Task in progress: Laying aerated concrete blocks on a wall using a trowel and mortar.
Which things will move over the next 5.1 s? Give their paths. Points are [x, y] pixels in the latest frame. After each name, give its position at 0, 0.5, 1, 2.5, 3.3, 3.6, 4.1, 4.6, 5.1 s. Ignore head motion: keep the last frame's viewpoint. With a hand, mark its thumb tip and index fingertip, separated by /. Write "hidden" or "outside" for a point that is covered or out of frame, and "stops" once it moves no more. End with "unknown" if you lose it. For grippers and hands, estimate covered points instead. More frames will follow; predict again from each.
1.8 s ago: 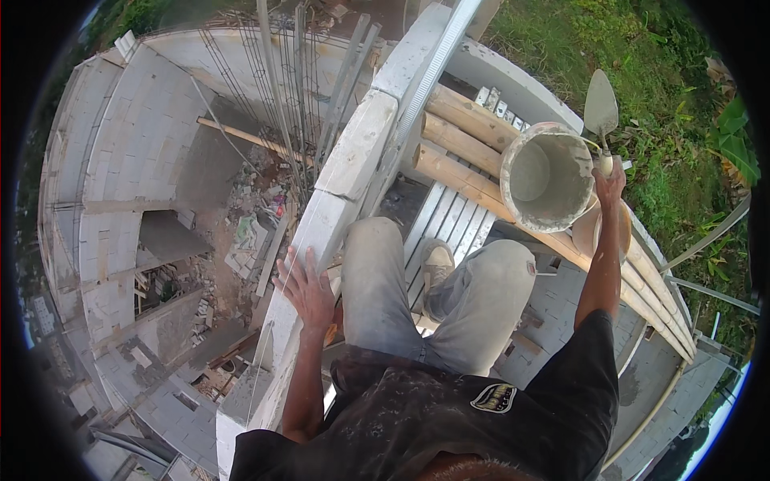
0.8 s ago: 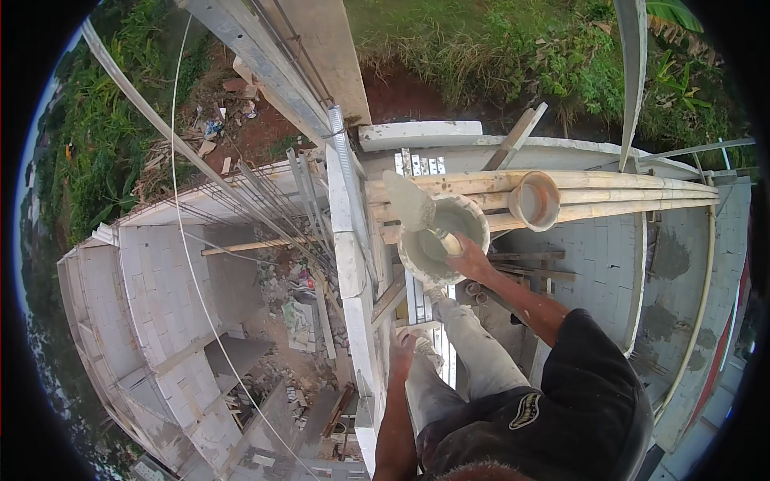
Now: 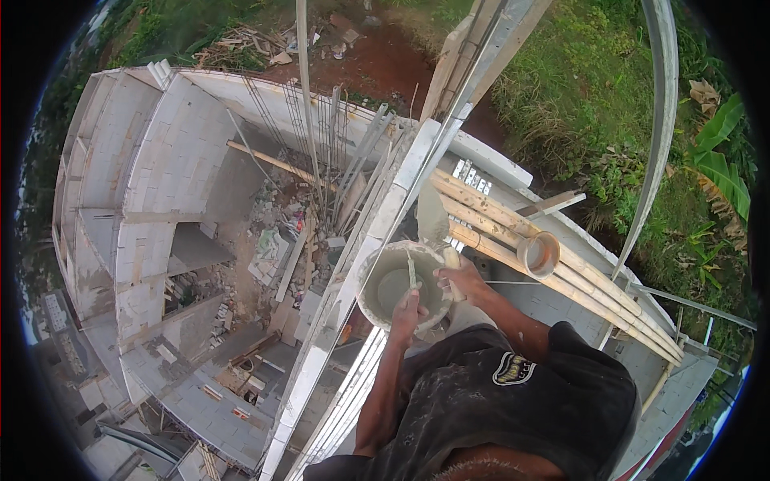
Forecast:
mortar-caked bucket with handle: [403, 287] [408, 282] [396, 304] [400, 328] [405, 318] [410, 322] [410, 321] [408, 325] [406, 318]
wooden-handled trowel: [438, 228] [440, 202] [423, 199] [338, 271] [370, 295] [380, 298] [396, 302] [408, 320] [400, 305]
left hand: [415, 291]/[420, 287] [409, 306]/[416, 299] [407, 316]/[411, 309] [404, 339]/[414, 327] [422, 311]/[441, 313] [424, 313]/[428, 308] [423, 340]/[422, 338] [409, 346]/[421, 345] [404, 335]/[417, 336]
right hand: [436, 274]/[442, 265] [467, 224]/[469, 209] [456, 211]/[456, 202] [368, 257]/[362, 251] [399, 274]/[388, 270] [405, 273]/[395, 271] [402, 277]/[393, 287] [405, 293]/[401, 304] [403, 286]/[394, 290]

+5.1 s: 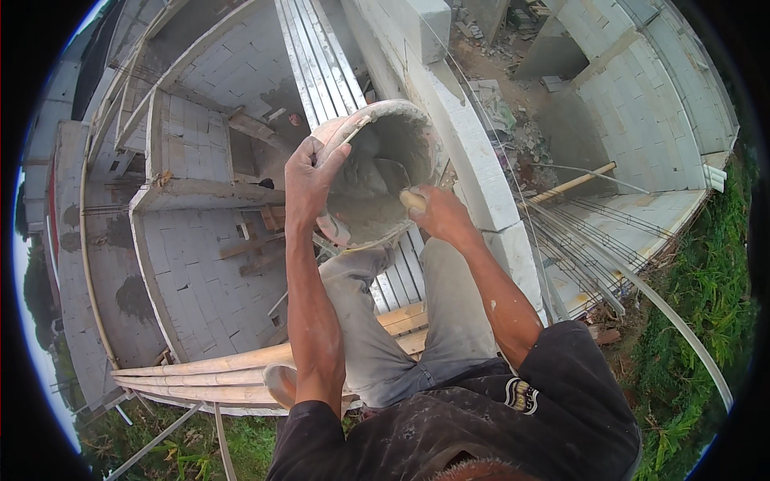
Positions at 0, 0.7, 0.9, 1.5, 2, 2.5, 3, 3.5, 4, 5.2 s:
mortar-caked bucket with handle: [374, 174] [386, 143] [374, 127] [339, 139] [353, 142] [355, 143] [361, 145] stops
wooden-handled trowel: [391, 180] [391, 165] [427, 145] [477, 133] [514, 203] [522, 246] [518, 244] [520, 245] [517, 250] [558, 253]
left hand: [348, 145]/[327, 165] [349, 117]/[337, 138] [330, 107]/[328, 131] [296, 118]/[297, 140] [308, 113]/[299, 131] [316, 115]/[302, 127] [317, 111]/[305, 124] [324, 113]/[309, 127] [322, 110]/[308, 123] [319, 105]/[307, 115]
right hand: [417, 210]/[419, 191] [427, 200]/[428, 188] [467, 185]/[466, 177] [488, 184]/[500, 165] [506, 257]/[520, 238] [511, 303]/[528, 287] [507, 292]/[523, 275] [506, 296]/[522, 283] [503, 300]/[517, 288] [523, 307]/[538, 301]

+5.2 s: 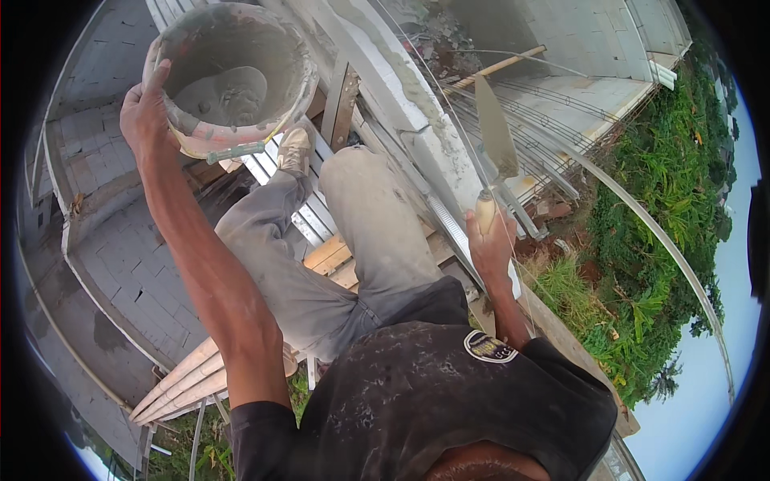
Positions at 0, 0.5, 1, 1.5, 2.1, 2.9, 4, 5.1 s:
mortar-caked bucket with handle: [232, 79] [228, 81] [236, 78] [231, 80] [223, 80] [228, 81] [233, 79] [284, 73]
wooden-handled trowel: [496, 147] [480, 146] [465, 155] [449, 154] [494, 129] [509, 139] [438, 158] [295, 98]
left hand: [164, 61]/[157, 79] [166, 68]/[160, 86] [166, 63]/[158, 81] [171, 64]/[159, 82] [170, 69]/[164, 89] [167, 63]/[161, 80] [184, 61]/[174, 80] [235, 44]/[219, 66]
right hand: [465, 213]/[481, 203] [459, 212]/[478, 208] [451, 225]/[466, 219] [446, 213]/[464, 205] [445, 218]/[463, 209] [457, 207]/[470, 199] [437, 219]/[452, 198] [339, 122]/[344, 111]

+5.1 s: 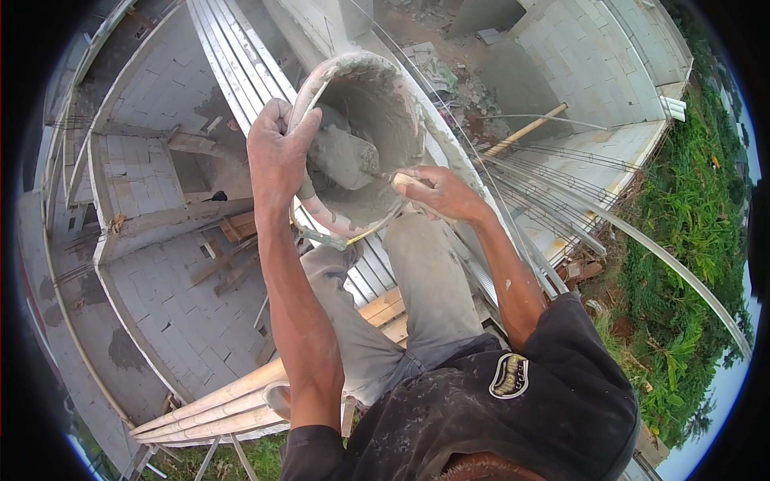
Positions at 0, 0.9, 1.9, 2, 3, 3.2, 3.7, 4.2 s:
mortar-caked bucket with handle: [357, 144] [335, 129] [330, 130] [321, 128] [333, 131] [326, 135] [320, 115] [305, 121]
wooden-handled trowel: [359, 165] [504, 236] [508, 241] [527, 256] [409, 152] [363, 123] [339, 150] [417, 80]
left hand: [316, 111]/[299, 129] [289, 96]/[277, 110] [277, 95]/[264, 110] [273, 97]/[262, 112] [283, 108]/[271, 126] [279, 117]/[264, 136] [278, 98]/[265, 119] [258, 103]/[251, 122]
right hand: [399, 190]/[400, 180] [513, 288]/[526, 268] [515, 300]/[527, 280] [517, 303]/[530, 283] [436, 208]/[445, 182] [398, 170]/[390, 146] [372, 180]/[373, 165] [433, 124]/[443, 106]

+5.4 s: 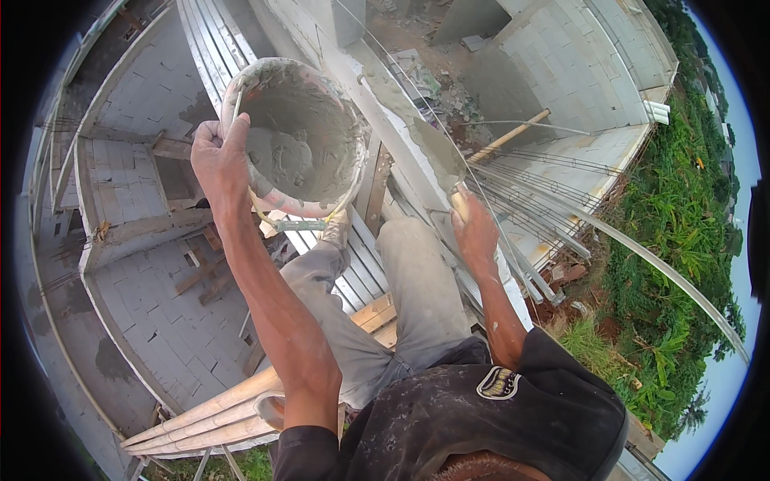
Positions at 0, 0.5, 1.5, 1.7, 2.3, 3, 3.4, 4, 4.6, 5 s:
mortar-caked bucket with handle: [294, 138] [319, 138] [309, 128] [304, 131] [311, 146] [303, 133] [292, 129] [286, 120] [213, 163] [210, 169]
wooden-handled trowel: [443, 162] [344, 129] [469, 197] [475, 214] [349, 140] [316, 113] [338, 117] [317, 148] [326, 43] [312, 56]
left hand: [242, 113]/[235, 134] [295, 120]/[274, 137] [260, 102]/[250, 124] [253, 104]/[245, 124] [265, 124]/[250, 144] [254, 117]/[238, 142] [247, 116]/[232, 142] [232, 113]/[226, 134] [163, 173]/[164, 188] [153, 184]/[156, 200]
right hand: [456, 212]/[466, 187] [361, 170]/[364, 150] [482, 249]/[491, 226] [486, 266]/[494, 243] [393, 189]/[391, 169] [339, 152]/[347, 141] [356, 154]/[366, 148] [347, 159]/[341, 178] [280, 44]/[307, 53] [256, 69]/[287, 72]

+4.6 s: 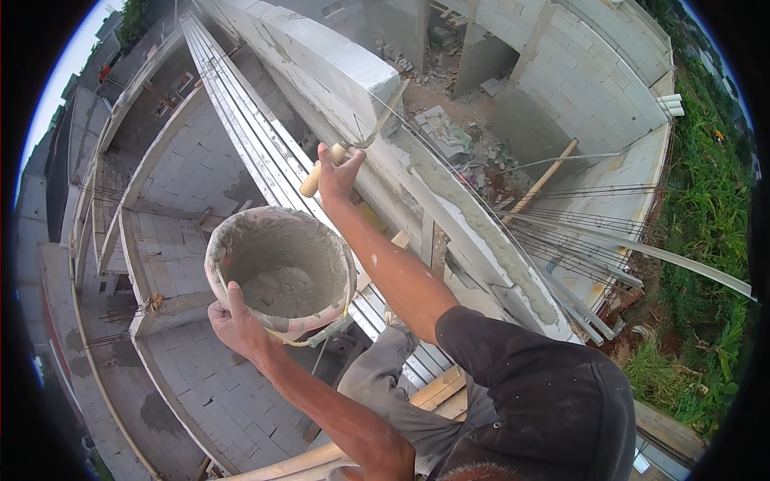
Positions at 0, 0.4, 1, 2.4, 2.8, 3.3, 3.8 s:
mortar-caked bucket with handle: [280, 272] [278, 276] [285, 290] [290, 282] [316, 270] [318, 263] [280, 277]
wooden-handled trowel: [365, 138] [354, 153] [346, 137] [360, 253] [344, 265] [385, 207] [327, 129]
left hand: [233, 283]/[234, 295] [222, 292]/[227, 305] [231, 311]/[235, 325] [246, 290]/[247, 315] [275, 269]/[270, 294] [256, 262]/[259, 282] [228, 293]/[233, 310]
right hand: [322, 145]/[349, 150] [303, 171]/[333, 171] [298, 132]/[325, 140] [392, 270]/[396, 253] [370, 270]/[379, 261] [397, 240]/[398, 234] [275, 123]/[314, 133]

